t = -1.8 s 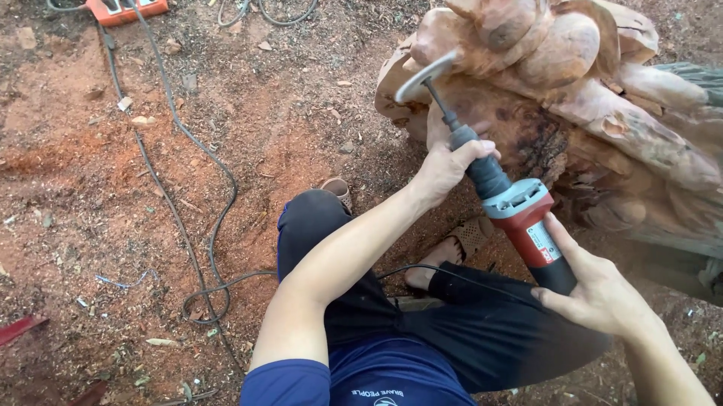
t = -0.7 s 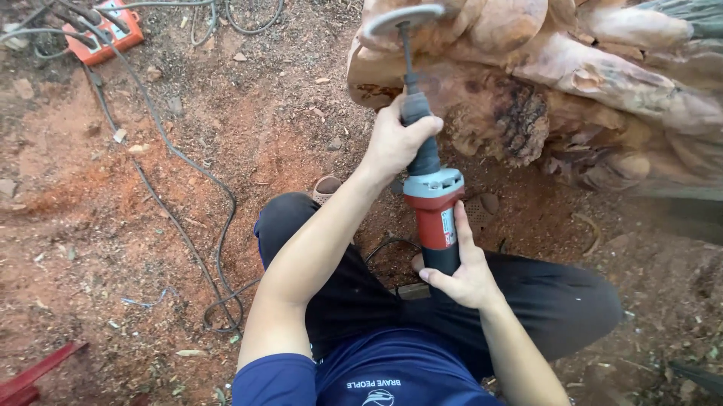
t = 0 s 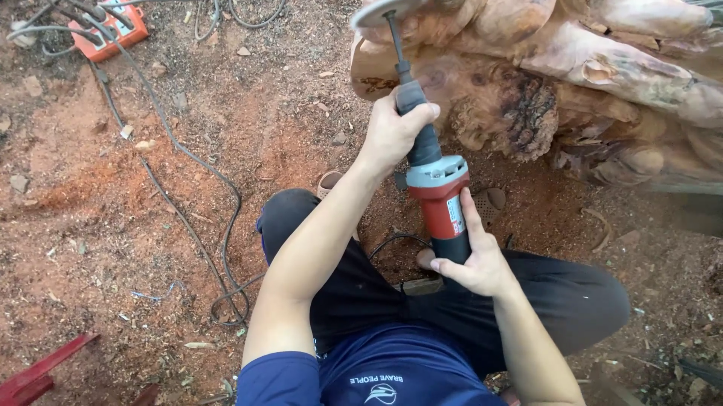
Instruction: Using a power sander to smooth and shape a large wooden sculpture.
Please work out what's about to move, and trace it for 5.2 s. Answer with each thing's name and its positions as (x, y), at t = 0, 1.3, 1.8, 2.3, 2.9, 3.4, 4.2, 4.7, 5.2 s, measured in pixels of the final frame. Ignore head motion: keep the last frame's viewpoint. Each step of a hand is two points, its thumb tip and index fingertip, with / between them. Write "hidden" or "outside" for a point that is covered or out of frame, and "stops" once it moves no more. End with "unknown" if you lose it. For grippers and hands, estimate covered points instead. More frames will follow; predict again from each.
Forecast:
red and grey power sander: (437, 175) (499, 158) (501, 156) (491, 156) (455, 163) (439, 162) (434, 167) (434, 161) (416, 154)
left hand: (438, 111)/(429, 108) (457, 103)/(462, 108) (457, 102)/(463, 107) (452, 103)/(423, 76) (432, 98)/(431, 106) (416, 98)/(421, 100) (410, 104)/(415, 113) (421, 100)/(421, 113) (396, 97)/(394, 107)
right hand: (439, 261)/(470, 191) (561, 256)/(542, 157) (556, 254)/(543, 157) (534, 248)/(536, 163) (474, 252)/(496, 174) (457, 251)/(476, 172) (451, 261)/(473, 176) (447, 253)/(469, 171) (432, 240)/(451, 162)

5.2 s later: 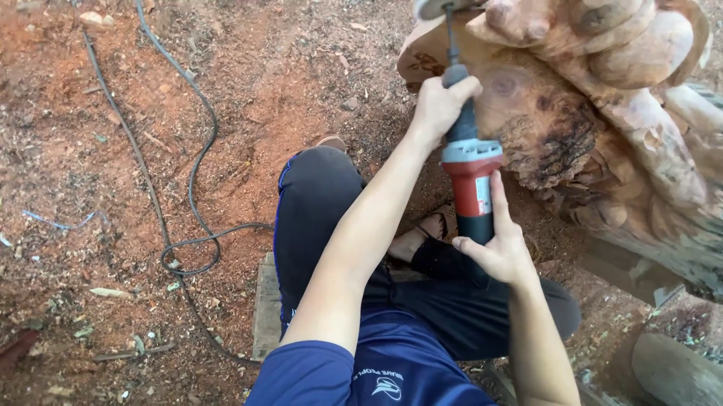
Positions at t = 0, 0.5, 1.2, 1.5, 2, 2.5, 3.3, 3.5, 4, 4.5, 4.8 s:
red and grey power sander: (472, 155) (475, 156) (463, 156) (470, 157) (474, 151) (469, 151) (465, 150) (459, 149) (460, 159) stops
left hand: (477, 90)/(470, 99) (481, 89)/(476, 99) (468, 91)/(463, 99) (480, 90)/(475, 99) (495, 82)/(488, 92) (504, 82)/(498, 84) (489, 80)/(484, 83) (474, 77)/(470, 81) (471, 92)/(474, 84) (464, 94)/(464, 91) (478, 90)/(476, 89)
right hand: (458, 242)/(498, 172) (460, 245)/(501, 175) (454, 244)/(491, 176) (454, 244)/(500, 177) (448, 236)/(501, 170) (437, 239)/(500, 172) (441, 238)/(494, 171) (444, 236)/(489, 168) (445, 243)/(487, 178) (440, 240)/(481, 172) (439, 246)/(481, 181)

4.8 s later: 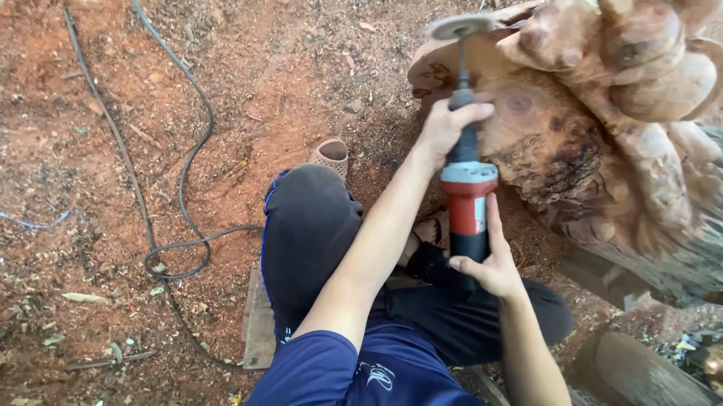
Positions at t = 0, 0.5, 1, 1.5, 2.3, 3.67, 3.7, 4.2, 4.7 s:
red and grey power sander: (469, 175) (473, 176) (475, 173) (478, 175) (482, 163) (480, 187) (480, 193) (489, 213) (501, 224)
left hand: (497, 109)/(492, 106) (498, 110)/(492, 101) (494, 108)/(491, 96) (501, 112)/(497, 94) (504, 96)/(490, 105) (501, 120)/(492, 124) (505, 127)/(495, 130) (525, 166)/(516, 173) (544, 181)/(532, 184)
right hand: (447, 261)/(489, 198) (452, 261)/(497, 193) (453, 260)/(497, 192) (454, 262)/(501, 195) (459, 253)/(508, 188) (461, 270)/(501, 209) (462, 278)/(501, 218) (450, 280)/(504, 232) (454, 286)/(511, 243)

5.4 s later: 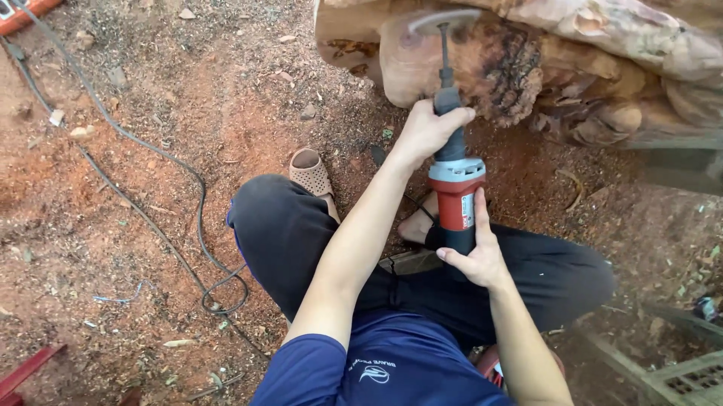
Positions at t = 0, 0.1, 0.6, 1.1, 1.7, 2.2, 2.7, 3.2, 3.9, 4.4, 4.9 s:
red and grey power sander: (456, 171) (458, 171) (465, 174) (467, 185) (465, 184) (471, 181) (461, 182) (448, 168) (466, 191) (448, 174) (433, 159)
left hand: (472, 113)/(461, 123) (471, 111)/(460, 122) (479, 114)/(465, 121) (471, 125)/(461, 132) (468, 125)/(454, 126) (483, 119)/(472, 121) (460, 122)/(453, 132) (446, 106)/(443, 120) (464, 133)/(457, 142) (437, 114)/(434, 127) (421, 102)/(420, 116)
right hand: (440, 250)/(485, 186) (442, 251)/(485, 185) (456, 259)/(491, 193) (464, 267)/(493, 199) (461, 269)/(493, 201) (456, 265)/(500, 200) (459, 265)/(489, 199) (450, 252)/(479, 186) (465, 278)/(499, 212) (453, 259)/(482, 190) (443, 244)/(466, 172)

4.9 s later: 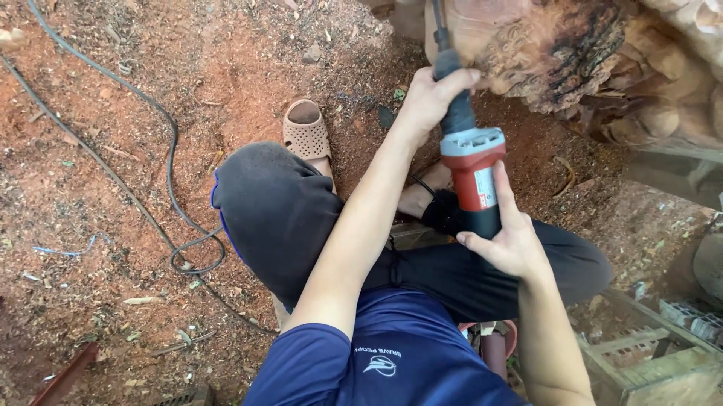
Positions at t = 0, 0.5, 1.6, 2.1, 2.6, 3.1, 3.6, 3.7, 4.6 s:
red and grey power sander: (472, 144) (484, 147) (508, 176) (505, 172) (513, 168) (513, 157) (474, 171) (473, 177) (596, 268)
left hand: (477, 76)/(468, 92) (494, 75)/(487, 92) (533, 110)/(521, 116) (546, 106)/(524, 114) (554, 105)/(536, 112) (552, 91)/(533, 101) (490, 104)/(486, 94) (479, 108)/(478, 100) (644, 199)/(594, 191)
right hand: (464, 237)/(502, 162) (468, 240)/(514, 168) (479, 262)/(529, 196) (475, 256)/(522, 189) (478, 247)/(526, 187) (481, 238)/(525, 174) (486, 251)/(510, 185) (561, 241)/(602, 209) (560, 349)/(605, 267)

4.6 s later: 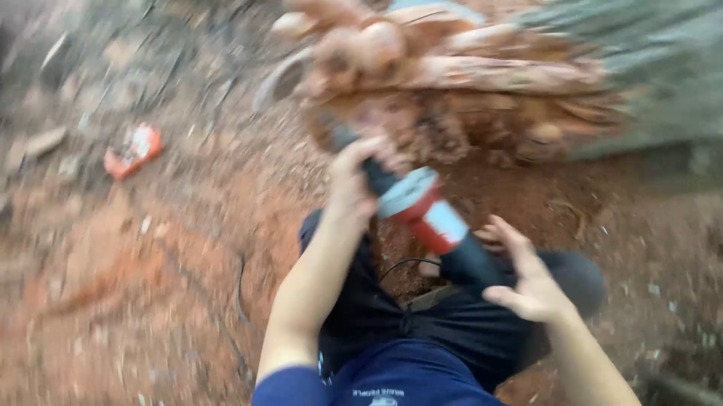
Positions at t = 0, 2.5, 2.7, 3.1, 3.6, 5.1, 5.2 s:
red and grey power sander: (409, 194) (440, 52) (444, 56) (453, 79) (458, 109) (437, 131) (438, 131)
left hand: (380, 145)/(369, 153) (385, 41)/(412, 36) (388, 47)/(412, 44) (400, 67)/(418, 70) (415, 84)/(421, 85) (402, 90)/(402, 97) (403, 91)/(403, 99)

